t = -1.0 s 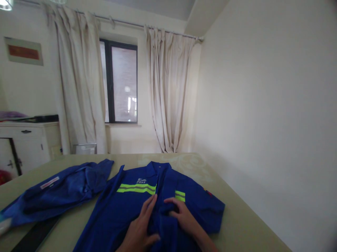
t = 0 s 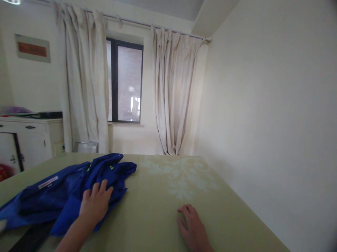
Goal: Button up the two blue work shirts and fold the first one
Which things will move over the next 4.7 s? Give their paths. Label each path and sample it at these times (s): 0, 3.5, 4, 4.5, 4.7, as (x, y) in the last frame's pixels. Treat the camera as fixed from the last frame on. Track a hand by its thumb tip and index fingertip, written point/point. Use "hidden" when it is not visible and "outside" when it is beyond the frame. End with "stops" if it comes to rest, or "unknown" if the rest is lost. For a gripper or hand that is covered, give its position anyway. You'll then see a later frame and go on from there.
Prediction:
blue work shirt with neon reflective stripes: (97, 183) (172, 220) (152, 234) (160, 224) (164, 224)
left hand: (103, 197)/(116, 186) (151, 207)/(157, 206) unknown

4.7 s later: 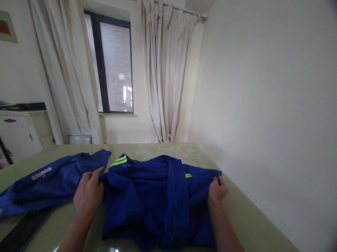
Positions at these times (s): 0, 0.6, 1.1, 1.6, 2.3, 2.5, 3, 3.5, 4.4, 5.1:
blue work shirt with neon reflective stripes: (158, 200) (159, 202) (168, 207) (167, 204) (161, 200) (157, 200) (151, 194) (138, 184) (140, 181) (154, 189)
right hand: (214, 175)/(216, 174) (197, 180)/(204, 173) (184, 181)/(182, 179) (181, 182)/(180, 181) (203, 173)/(209, 170) (196, 174)/(201, 170) (188, 178)/(188, 172) (185, 173)/(188, 168) (170, 183)/(175, 170) (198, 176)/(203, 169)

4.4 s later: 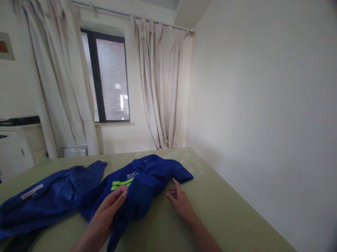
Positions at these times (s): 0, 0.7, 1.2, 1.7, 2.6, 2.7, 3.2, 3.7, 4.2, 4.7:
blue work shirt with neon reflective stripes: (136, 190) (151, 199) (158, 203) (153, 199) (156, 200) (157, 199) (150, 198) (148, 202) (147, 202) (145, 204)
left hand: (128, 194)/(132, 197) (137, 199)/(137, 189) (133, 183)/(136, 181) (139, 246)/(140, 245) (159, 214)/(159, 196) (158, 215)/(159, 196) (146, 223)/(152, 205) (147, 215)/(149, 221) (153, 218)/(149, 231) (150, 240)/(149, 244)
right hand: (167, 191)/(172, 177) (194, 181)/(199, 173) unknown

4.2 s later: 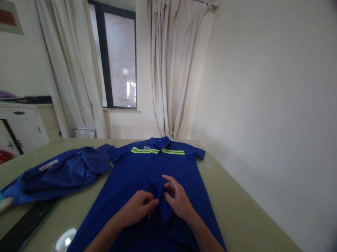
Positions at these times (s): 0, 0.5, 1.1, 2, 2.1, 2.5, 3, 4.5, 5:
left hand: (160, 205)/(155, 215) (157, 224)/(155, 227) unknown
right hand: (165, 193)/(162, 176) (166, 199)/(161, 180) (159, 194)/(159, 179) (157, 201)/(158, 186) (157, 198)/(158, 189) (155, 201)/(153, 197) (156, 200)/(151, 202) (149, 220)/(150, 204) (151, 206)/(155, 205)

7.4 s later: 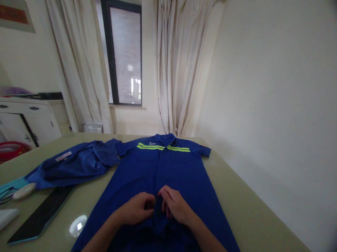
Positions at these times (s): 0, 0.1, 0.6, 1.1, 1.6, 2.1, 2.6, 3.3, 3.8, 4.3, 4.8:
left hand: (156, 209)/(155, 209) (158, 224)/(160, 216) (162, 239)/(162, 225) (162, 213)/(169, 196) (164, 205)/(166, 197) (172, 216)/(174, 200) (167, 240)/(165, 240) (170, 207)/(173, 206) (160, 204)/(164, 198) (164, 196)/(163, 196) (170, 207)/(166, 203)
right hand: (162, 189)/(158, 197) (160, 191)/(159, 193) (168, 198)/(166, 175) (171, 194)/(171, 190) (173, 192)/(176, 199) (174, 193)/(179, 194) (167, 191)/(165, 187) (168, 194)/(169, 178) (173, 196)/(169, 184) (174, 193)/(169, 183) (168, 195)/(167, 184)

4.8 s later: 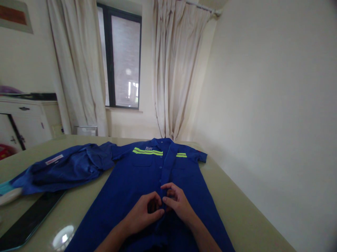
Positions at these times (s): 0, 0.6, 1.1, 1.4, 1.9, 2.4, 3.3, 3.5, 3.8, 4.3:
left hand: (164, 211)/(160, 207) (156, 202)/(152, 202) (158, 201)/(158, 197) (156, 198)/(154, 195) (156, 196)/(158, 189) (157, 197)/(159, 187) (157, 202)/(157, 201) (154, 197)/(158, 197) (156, 197)/(160, 199) (156, 197)/(160, 199)
right hand: (163, 199)/(162, 188) (162, 201)/(163, 198) (167, 203)/(160, 203) (167, 202)/(162, 200) (168, 201)/(162, 201) (164, 199)/(162, 201) (163, 201)/(159, 200) (165, 197)/(159, 195) (162, 196)/(160, 196) (162, 198)/(161, 199)

